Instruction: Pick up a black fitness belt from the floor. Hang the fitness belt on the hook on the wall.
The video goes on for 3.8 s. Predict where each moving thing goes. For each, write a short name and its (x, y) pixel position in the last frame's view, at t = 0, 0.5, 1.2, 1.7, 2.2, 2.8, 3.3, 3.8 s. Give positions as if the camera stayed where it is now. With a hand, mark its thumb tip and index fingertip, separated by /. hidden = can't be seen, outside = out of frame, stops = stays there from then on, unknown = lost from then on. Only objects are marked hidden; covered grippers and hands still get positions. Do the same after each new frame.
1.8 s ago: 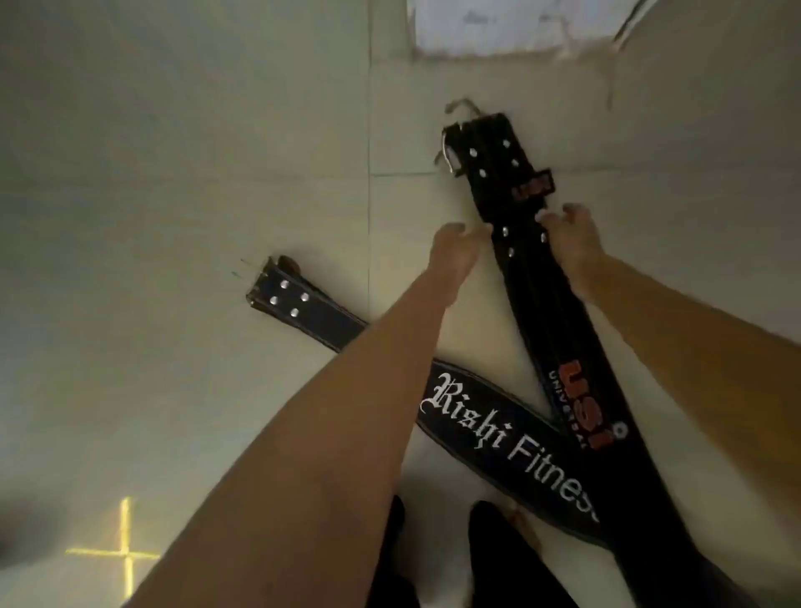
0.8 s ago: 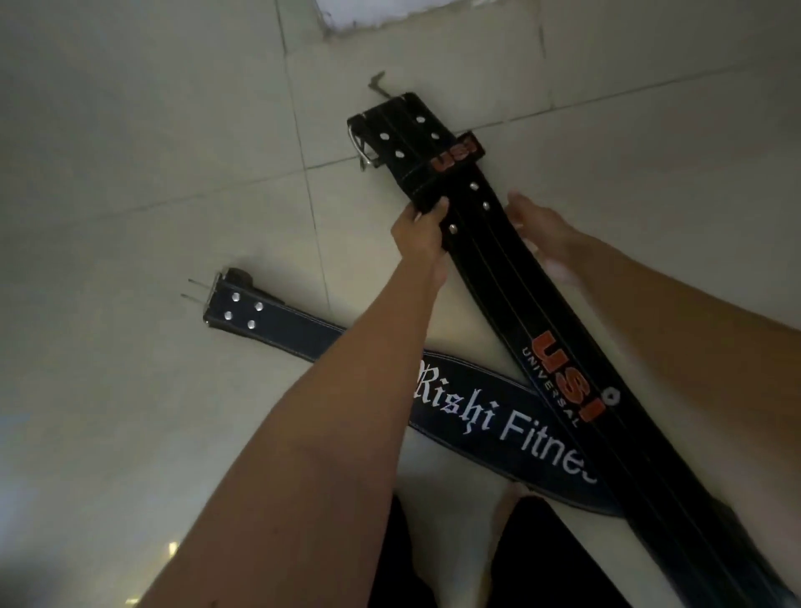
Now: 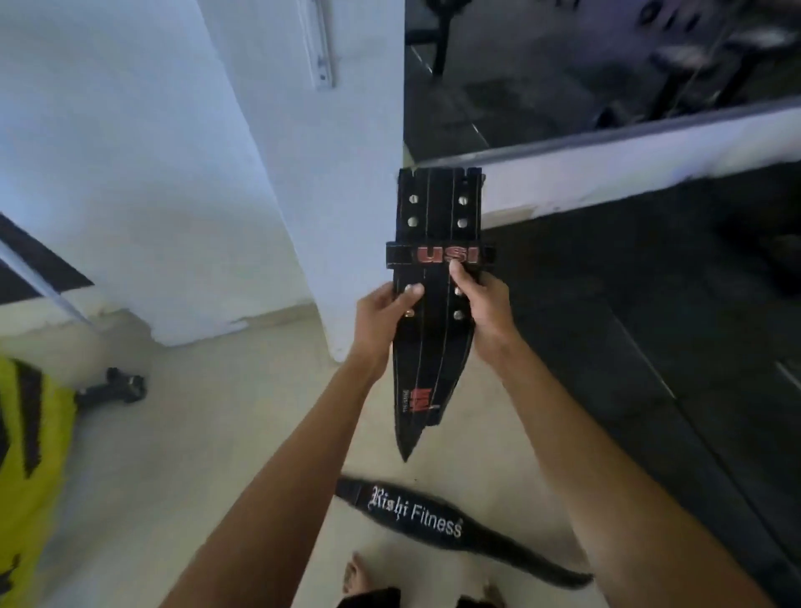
black lifting belt with red USI logo: (429, 357) (513, 242) (515, 362) (530, 324) (498, 309) (559, 427) (544, 380) (553, 502)
left hand: (423, 299)/(428, 296) (455, 283)/(452, 261) (479, 31)/(494, 2) outside (427, 174)/(418, 163) outside outside outside
right hand: (442, 269)/(439, 272) outside/(519, 28) (497, 276)/(488, 261) (558, 30)/(485, 25) outside outside (521, 53)/(492, 19) outside

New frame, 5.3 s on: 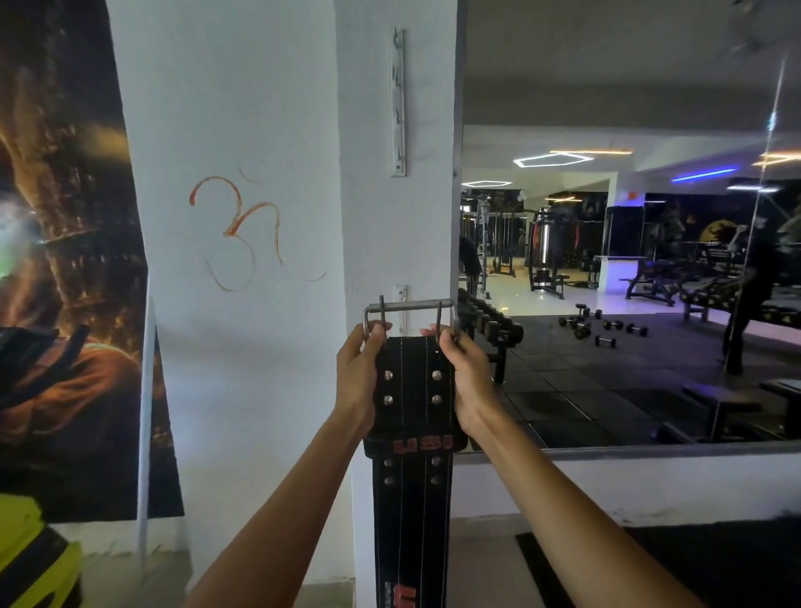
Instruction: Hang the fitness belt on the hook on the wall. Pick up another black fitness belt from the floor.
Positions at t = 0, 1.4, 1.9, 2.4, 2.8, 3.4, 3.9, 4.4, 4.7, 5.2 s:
black lifting belt with red USI logo: (412, 508) (396, 356) (397, 244) (411, 226) (406, 230) (401, 254) (387, 290) (369, 311) (398, 299) (398, 299)
left hand: (379, 326)/(395, 332) (364, 217)/(375, 243) (361, 121)/(370, 135) (375, 119)/(377, 121) (386, 133)/(387, 136) (376, 160)/(390, 165) (388, 299)/(395, 303) (384, 394)/(381, 387) (346, 581)/(355, 574) outside
right hand: (440, 332)/(423, 333) (427, 218)/(417, 235) (417, 114)/(415, 132) (421, 109)/(415, 126) (406, 130)/(405, 134) (424, 157)/(420, 157) (417, 297)/(412, 298) (413, 383)/(420, 386) (384, 536)/(379, 544) outside

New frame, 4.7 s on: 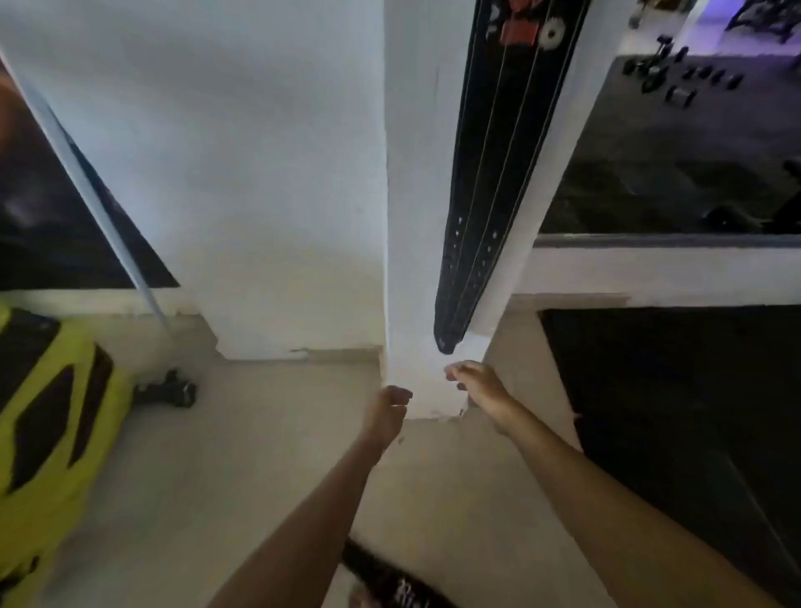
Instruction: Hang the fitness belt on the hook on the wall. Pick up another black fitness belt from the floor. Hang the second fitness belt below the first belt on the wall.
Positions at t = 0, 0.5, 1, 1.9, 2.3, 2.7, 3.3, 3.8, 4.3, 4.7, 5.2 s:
black Rishi Fitness lifting belt: (407, 592) (407, 592) outside (583, 605) (756, 581) (766, 546) (779, 584) outside (706, 580) (642, 503) (643, 504)
left hand: (398, 416)/(409, 405) (346, 567)/(333, 564) (349, 550)/(351, 551) (583, 364)/(569, 353) (657, 232)/(639, 232) outside outside outside outside (616, 339)/(602, 311) (590, 431)/(578, 399)
right hand: (451, 371)/(442, 376) (368, 540)/(369, 539) (365, 532)/(366, 547) (796, 91)/(717, 93) outside/(739, 13) (783, 215)/(767, 188) outside outside outside/(784, 197) (745, 177)/(735, 188) outside

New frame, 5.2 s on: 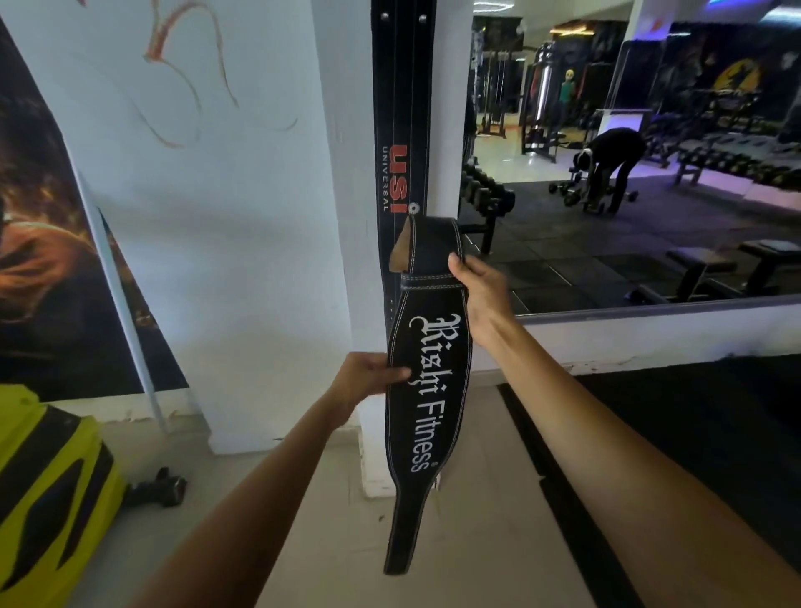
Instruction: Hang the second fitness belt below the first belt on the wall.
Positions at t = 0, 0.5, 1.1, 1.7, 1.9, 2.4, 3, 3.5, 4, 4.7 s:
black Rishi Fitness lifting belt: (429, 391) (422, 399) (387, 413) (402, 245) (422, 207) (429, 158) (422, 116) outside outside outside
left hand: (411, 369)/(414, 363) (415, 235)/(412, 234) (392, 233)/(401, 234) (394, 78)/(404, 108) (399, 49)/(422, 76) (400, 21)/(419, 48) outside outside outside outside
right hand: (441, 259)/(439, 257) (436, 341)/(437, 337) (410, 222)/(408, 213) (407, 99)/(395, 110) (423, 63)/(410, 72) (437, 12)/(415, 41) outside outside outside outside

